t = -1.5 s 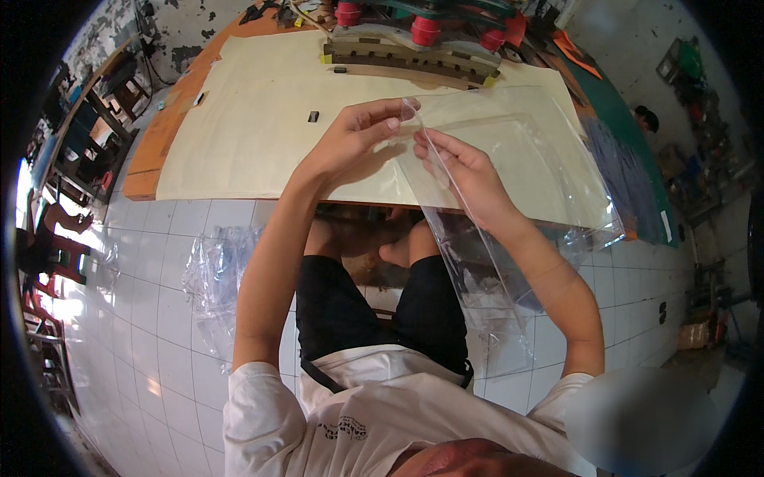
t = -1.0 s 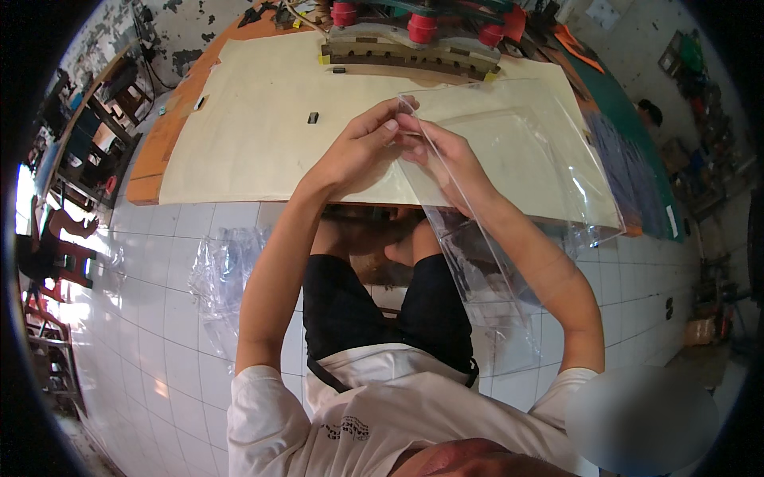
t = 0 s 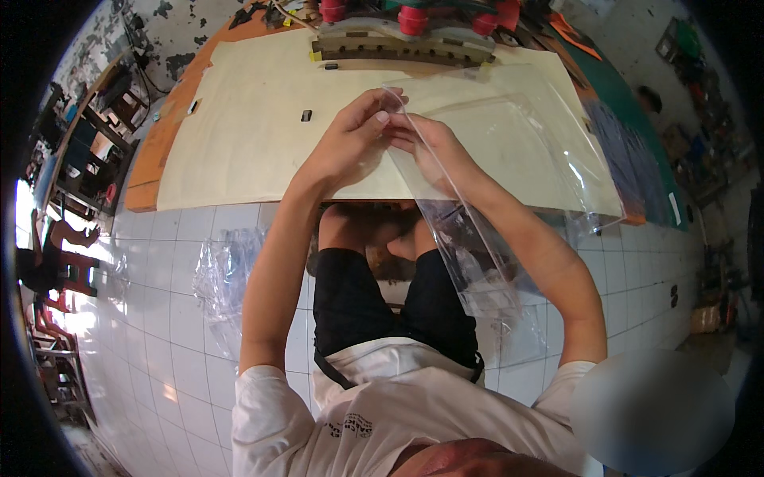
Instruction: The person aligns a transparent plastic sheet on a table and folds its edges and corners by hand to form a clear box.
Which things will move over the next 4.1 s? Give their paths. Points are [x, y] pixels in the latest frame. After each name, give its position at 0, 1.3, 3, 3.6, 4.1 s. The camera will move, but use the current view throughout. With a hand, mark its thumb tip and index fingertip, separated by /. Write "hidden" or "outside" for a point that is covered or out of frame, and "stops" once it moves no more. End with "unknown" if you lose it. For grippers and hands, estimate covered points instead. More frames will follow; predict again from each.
clear plastic box: [504, 185] [505, 176] [463, 160] [463, 160] [486, 144]
left hand: [388, 116]/[399, 93] [397, 153]/[402, 143] [419, 293]/[436, 286] [406, 276]/[413, 256] [412, 246]/[382, 120]
right hand: [397, 131]/[380, 120] [431, 165]/[403, 139] [461, 307]/[453, 248] [538, 264]/[543, 249] [575, 219]/[598, 179]

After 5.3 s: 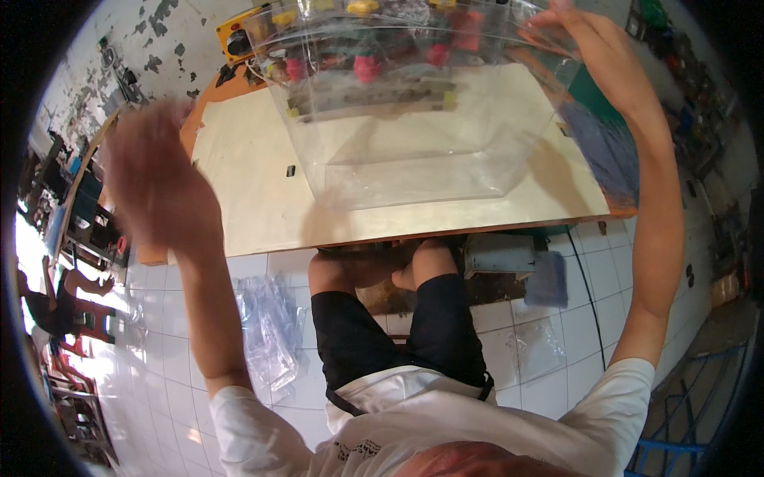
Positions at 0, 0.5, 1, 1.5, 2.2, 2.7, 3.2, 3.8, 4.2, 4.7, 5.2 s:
clear plastic box: [418, 101] [410, 111] [411, 111] [406, 104] [409, 100] [410, 99] [400, 94] [401, 95] stops
left hand: [106, 184]/[145, 132] outside/[168, 450] [105, 431]/[147, 450] [164, 63]/[191, 6] [246, 51]/outside [285, 58]/outside [289, 24]/[261, 9] [293, 26]/[289, 26] [290, 21]/[294, 22] [280, 18]/[291, 31] [280, 22]/[287, 20]
right hand: outside/[544, 27] [568, 6]/[543, 14] [584, 12]/[549, 15] [617, 50]/[536, 10] [634, 116]/outside [594, 79]/outside [561, 41]/[534, 7] [567, 51]/[546, 22] [555, 37]/[548, 14] [546, 28]/[529, 35] [539, 24]/[529, 17]

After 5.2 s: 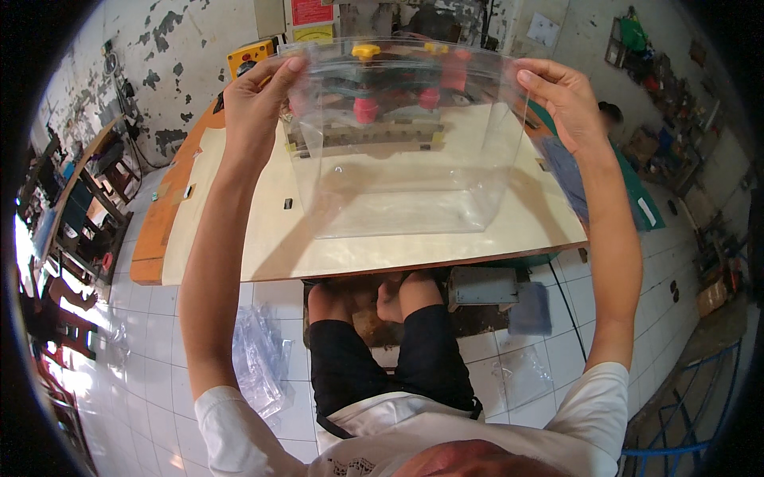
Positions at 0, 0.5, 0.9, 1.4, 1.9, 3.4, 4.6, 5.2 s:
clear plastic box: [406, 137] [403, 138] [399, 135] [399, 140] [400, 141] [396, 153] [415, 154] [449, 134]
left hand: [299, 62]/[303, 59] [291, 65]/[295, 61] [286, 63]/[286, 55] [301, 62]/[288, 40] [330, 53]/[319, 36] [310, 70]/[302, 50] [354, 91]/[350, 87] [370, 194]/[329, 129]
right hand: [522, 73]/[514, 66] [521, 69]/[510, 62] [522, 65]/[518, 57] [525, 68]/[522, 60] [464, 41]/[454, 4] [322, 60]/[332, 50] [337, 64]/[332, 59] outside

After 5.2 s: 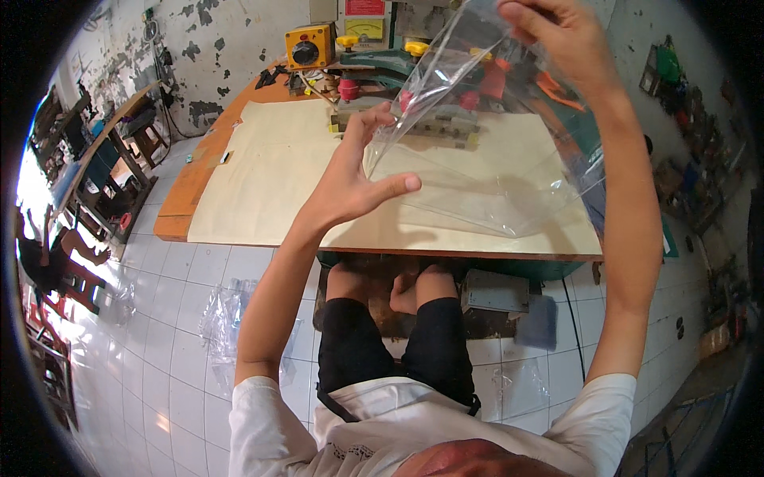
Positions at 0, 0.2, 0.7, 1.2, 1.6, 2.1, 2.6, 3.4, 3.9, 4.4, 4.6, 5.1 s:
clear plastic box: [489, 131] [516, 137] [558, 209] [478, 234] [452, 229] [440, 247] [442, 264] [446, 253] [447, 262] [449, 288] [437, 267] [433, 266]
left hand: [413, 175]/[382, 113] [411, 212]/[392, 147] [417, 257]/[400, 206] [361, 241]/[351, 231] [356, 214]/[348, 212] [358, 245]/[351, 223] [359, 253]/[355, 236] [375, 255]/[357, 230] [363, 266]/[362, 249] [383, 296]/[353, 219] [377, 292]/[349, 208] [363, 250]/[354, 237]
right hand: [503, 8]/[497, 12] [589, 28]/[579, 28] [669, 97]/[655, 86] [597, 171]/[589, 168] [560, 185]/[556, 182] [580, 226]/[573, 232] [578, 242]/[577, 241] [583, 249]/[578, 252] [583, 255]/[576, 262] [578, 257]/[573, 260] [575, 253]/[570, 256] [555, 241]/[550, 239]

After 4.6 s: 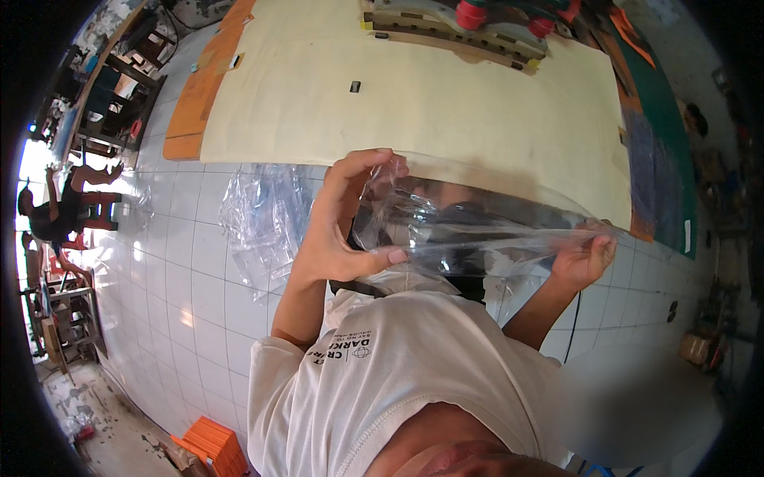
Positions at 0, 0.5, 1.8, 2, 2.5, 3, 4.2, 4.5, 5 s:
clear plastic box: [472, 221] [468, 220] [457, 216] [454, 212] [461, 225] [494, 205] [487, 199] [486, 198] [472, 199]
left hand: [407, 260]/[385, 152] [397, 201]/[388, 184] [353, 177]/[353, 173] [359, 171]/[356, 162] [381, 184]/[383, 152] [430, 167]/[403, 166] [426, 192]/[410, 180] [434, 186]/[429, 175] [450, 175]/[442, 169]
right hand: [607, 238]/[602, 236] [594, 221]/[590, 214] [577, 190]/[564, 184] [580, 191]/[568, 182] [593, 188]/[580, 180] [593, 144]/[576, 138] [562, 119]/[548, 115] [562, 113]/[546, 111] [523, 120]/[529, 94]

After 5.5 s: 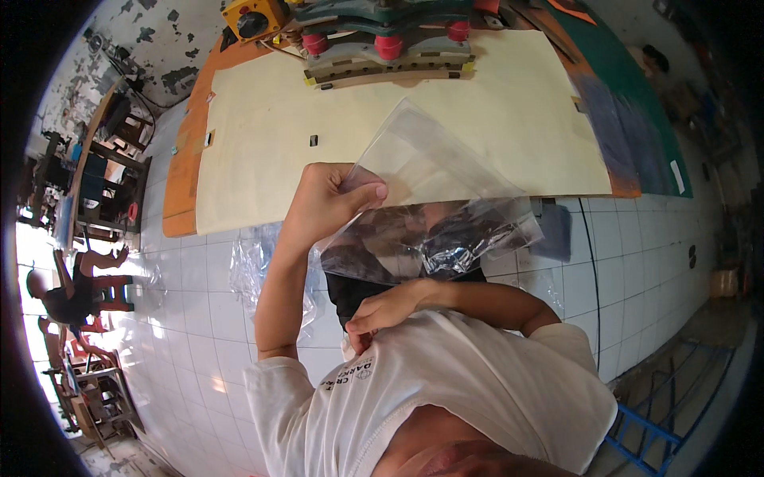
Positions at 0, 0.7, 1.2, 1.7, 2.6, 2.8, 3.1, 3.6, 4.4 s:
clear plastic box: [420, 203] [417, 202] [400, 198] [389, 202] [401, 209] [402, 213] [404, 214] [402, 219] [413, 222]
left hand: [380, 190]/[375, 194] [362, 189]/[361, 190] [315, 190]/[315, 190] [304, 201]/[304, 201] [318, 226]/[317, 226] [321, 233]/[320, 232] [329, 226]/[329, 207] [292, 185]/[305, 184] [277, 215]/[288, 209]
right hand: [347, 337]/[360, 355] [345, 346]/[357, 349] [513, 303]/[533, 246] [513, 193]/[506, 132] [515, 172]/[494, 163] [512, 168]/[493, 163] [522, 174]/[510, 169] [527, 175]/[536, 156] [518, 184]/[516, 175]

